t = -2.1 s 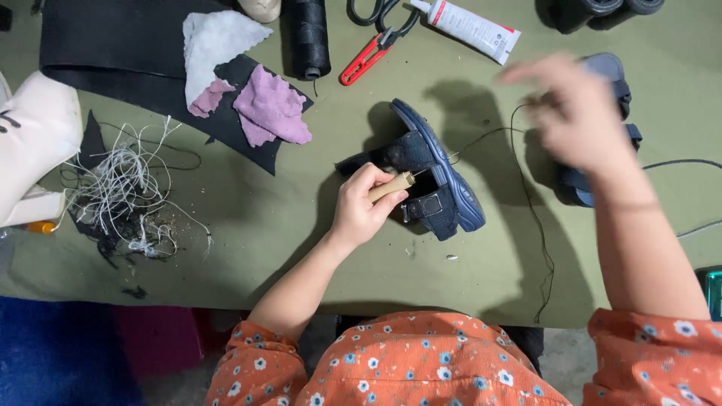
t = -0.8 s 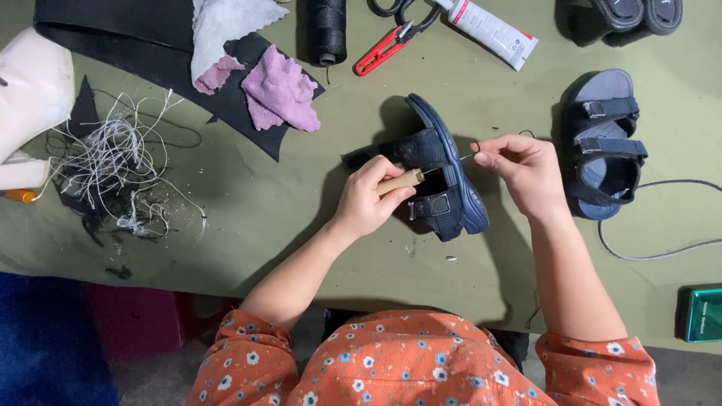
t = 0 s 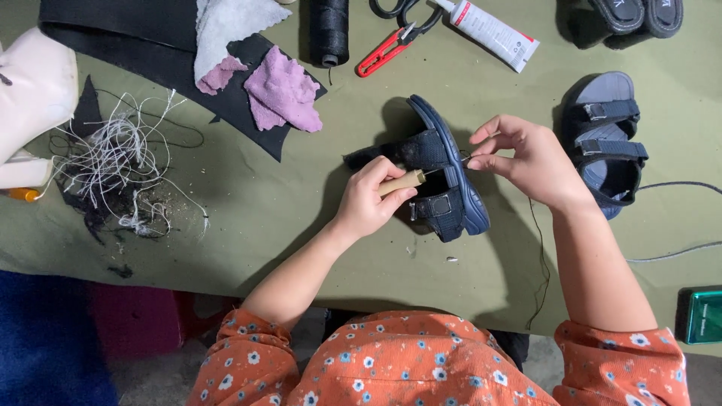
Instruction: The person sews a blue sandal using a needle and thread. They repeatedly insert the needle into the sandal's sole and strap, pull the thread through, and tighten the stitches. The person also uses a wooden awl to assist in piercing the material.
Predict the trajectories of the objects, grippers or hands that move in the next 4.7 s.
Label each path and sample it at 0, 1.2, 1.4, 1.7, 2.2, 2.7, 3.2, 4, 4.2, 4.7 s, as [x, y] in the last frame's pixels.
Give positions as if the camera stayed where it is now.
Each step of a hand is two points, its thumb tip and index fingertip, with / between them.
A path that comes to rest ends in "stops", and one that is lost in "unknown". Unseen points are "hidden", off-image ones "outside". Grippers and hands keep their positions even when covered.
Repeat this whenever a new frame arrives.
wooden-handled awl: [404, 182] [405, 181] [406, 181] [406, 181] [406, 181] [405, 180] [404, 181] [405, 182] [405, 181] [425, 179]
black sewing thread: [479, 164] [527, 163] [529, 165] [530, 173] [545, 151] [476, 153] [469, 160] [467, 162] [470, 163] [439, 228]
left hand: [413, 190]/[401, 179] [413, 189]/[399, 182] [414, 189]/[400, 182] [414, 188]/[400, 183] [415, 188]/[401, 183] [414, 189]/[401, 176] [414, 189]/[401, 178] [414, 189]/[401, 179] [414, 188]/[401, 178] [436, 188]/[421, 174]
right hand: [470, 168]/[473, 144] [608, 157]/[604, 136] [607, 164]/[604, 143] [621, 180]/[613, 169] [671, 134]/[659, 136] [478, 158]/[481, 148] [464, 165]/[466, 152] [462, 174]/[464, 163] [467, 173]/[468, 165] [457, 182]/[488, 147]

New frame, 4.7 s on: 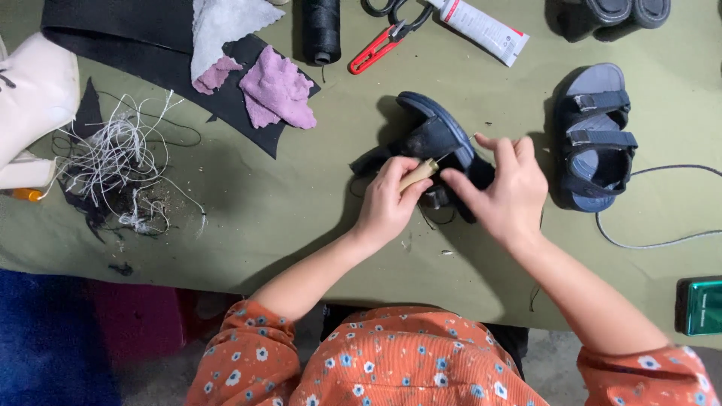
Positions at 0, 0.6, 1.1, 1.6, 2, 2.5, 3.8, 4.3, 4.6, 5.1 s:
blue sandal with loose strap: [442, 152] [457, 144] [449, 149] [440, 142] stops
wooden-handled awl: [420, 173] [443, 157] [437, 162] [429, 170] [422, 177] [426, 171] [429, 161] [423, 179] [420, 189] [419, 194]
left hand: [430, 181]/[416, 168] [457, 164]/[449, 142] [455, 163]/[455, 146] [430, 163]/[439, 136] [433, 163]/[440, 137] [436, 163]/[443, 135] [442, 166]/[447, 134] [439, 160]/[451, 127] [438, 160]/[446, 133] [433, 175]/[421, 128]
right hand: [451, 174]/[481, 139] [474, 144]/[489, 138] [466, 140]/[481, 135] [458, 135]/[471, 128] [456, 134]/[468, 125] [454, 134]/[466, 125] [456, 137]/[466, 126] [462, 133]/[470, 122] [460, 133]/[465, 123] [463, 123]/[465, 114]

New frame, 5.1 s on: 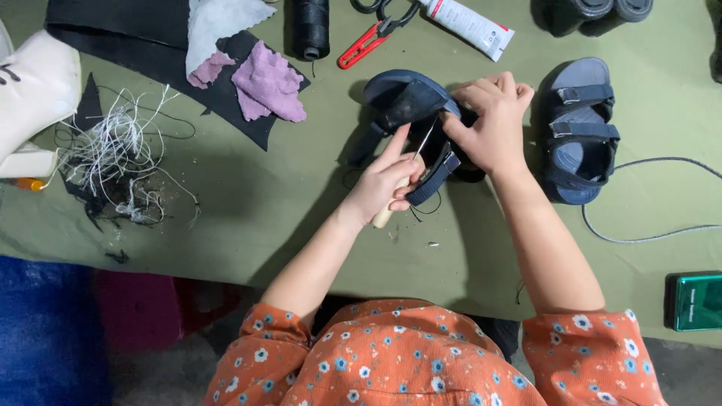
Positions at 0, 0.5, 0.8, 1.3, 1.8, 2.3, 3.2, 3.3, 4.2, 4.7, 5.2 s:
blue sandal with loose strap: [426, 129] [423, 137] [427, 149] [435, 148] [437, 145] [439, 145] [443, 145] [445, 145] [459, 153] [482, 144] [468, 152]
wooden-handled awl: [404, 180] [397, 159] [406, 158] [410, 168] [405, 171] [408, 165] [348, 151] [341, 150] [348, 188] stops
black sewing thread: [423, 212] [423, 212] [423, 212] [423, 212] [423, 212] [423, 212] [423, 212] [423, 212] [423, 212] [491, 133] [516, 150]
left hand: [416, 160]/[407, 116] [406, 165]/[408, 122] [408, 166]/[422, 131] [413, 166]/[442, 129] [410, 169]/[425, 124] [412, 167]/[427, 127] [370, 160]/[374, 126] [342, 164]/[348, 137] [466, 182]/[458, 172] [489, 125]/[494, 141] [473, 132]/[459, 155]
right hand: [446, 109]/[449, 101] [443, 130]/[448, 116] [443, 144]/[447, 133] [456, 140]/[456, 134] [458, 138]/[456, 135] [459, 138]/[459, 136] [462, 141]/[462, 137] [466, 142]/[469, 137] [483, 193]/[472, 192] [491, 157]/[489, 140] [528, 164]/[531, 168]

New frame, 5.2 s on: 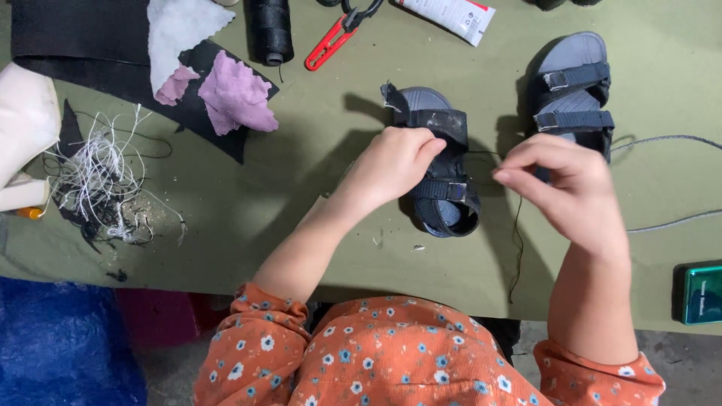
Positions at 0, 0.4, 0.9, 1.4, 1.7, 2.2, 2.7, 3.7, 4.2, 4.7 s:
black sewing thread: [487, 158] [478, 156] [485, 163] [472, 164] [461, 159] [457, 156] [456, 154] [447, 156] [350, 132] [320, 160]
left hand: [440, 141]/[430, 164] [448, 155]/[443, 163] [429, 160]/[441, 160] [452, 146]/[444, 158] [448, 155]/[449, 159] [450, 156]/[451, 160] [448, 157]/[450, 158] [439, 145]/[436, 148] [297, 103]/[297, 102] unknown
right hand: [497, 175]/[501, 179] [493, 168]/[495, 168] [551, 209]/[547, 214] [481, 181]/[478, 182] [471, 170]/[468, 169] [463, 160]/[465, 160] [460, 159]/[461, 157] [453, 164]/[457, 155] [457, 170]/[455, 143] [478, 171]/[486, 132]

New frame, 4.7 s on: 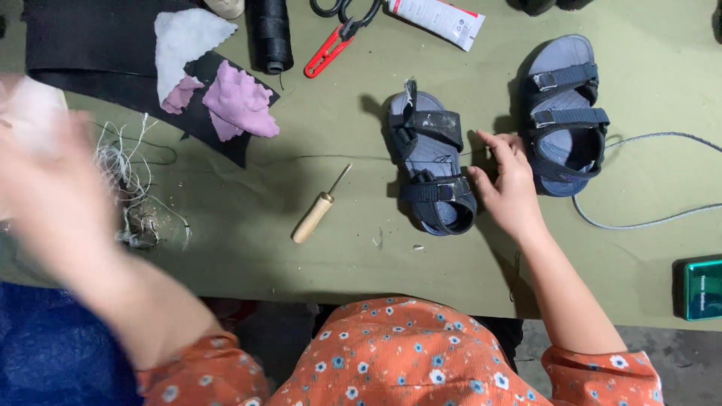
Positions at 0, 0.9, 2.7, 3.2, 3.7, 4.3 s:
blue sandal with loose strap: [432, 162] [403, 172] [408, 171] [407, 170] [394, 174] [420, 165]
black sewing thread: [338, 157] [338, 157] hidden hidden [294, 184] [294, 184]
right hand: [474, 169]/[481, 131] [446, 178]/[452, 143] unknown

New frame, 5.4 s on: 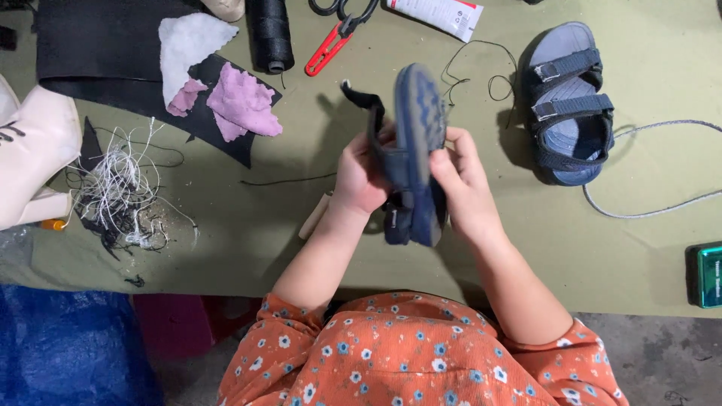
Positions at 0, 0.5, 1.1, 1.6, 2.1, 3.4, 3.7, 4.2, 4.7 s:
blue sandal with loose strap: [413, 156] [416, 151] [416, 155] [422, 152] [473, 131] [489, 151] [489, 152] [492, 133] [479, 135]
left hand: [382, 117]/[378, 137] [378, 106]/[379, 116] [381, 111]/[390, 109] [381, 120]/[390, 108] [418, 167]/[416, 163] [423, 154]/[418, 159] [426, 153]/[421, 162] [441, 168]/[444, 167] [426, 157]/[424, 147]
right hand: [437, 152]/[431, 138] [430, 143]/[428, 128] [425, 150]/[430, 125] [446, 126]/[451, 124] [474, 138]/[492, 116] [488, 172]/[482, 155] [489, 170]/[471, 153] [484, 136]/[486, 127] [507, 143]/[494, 124]

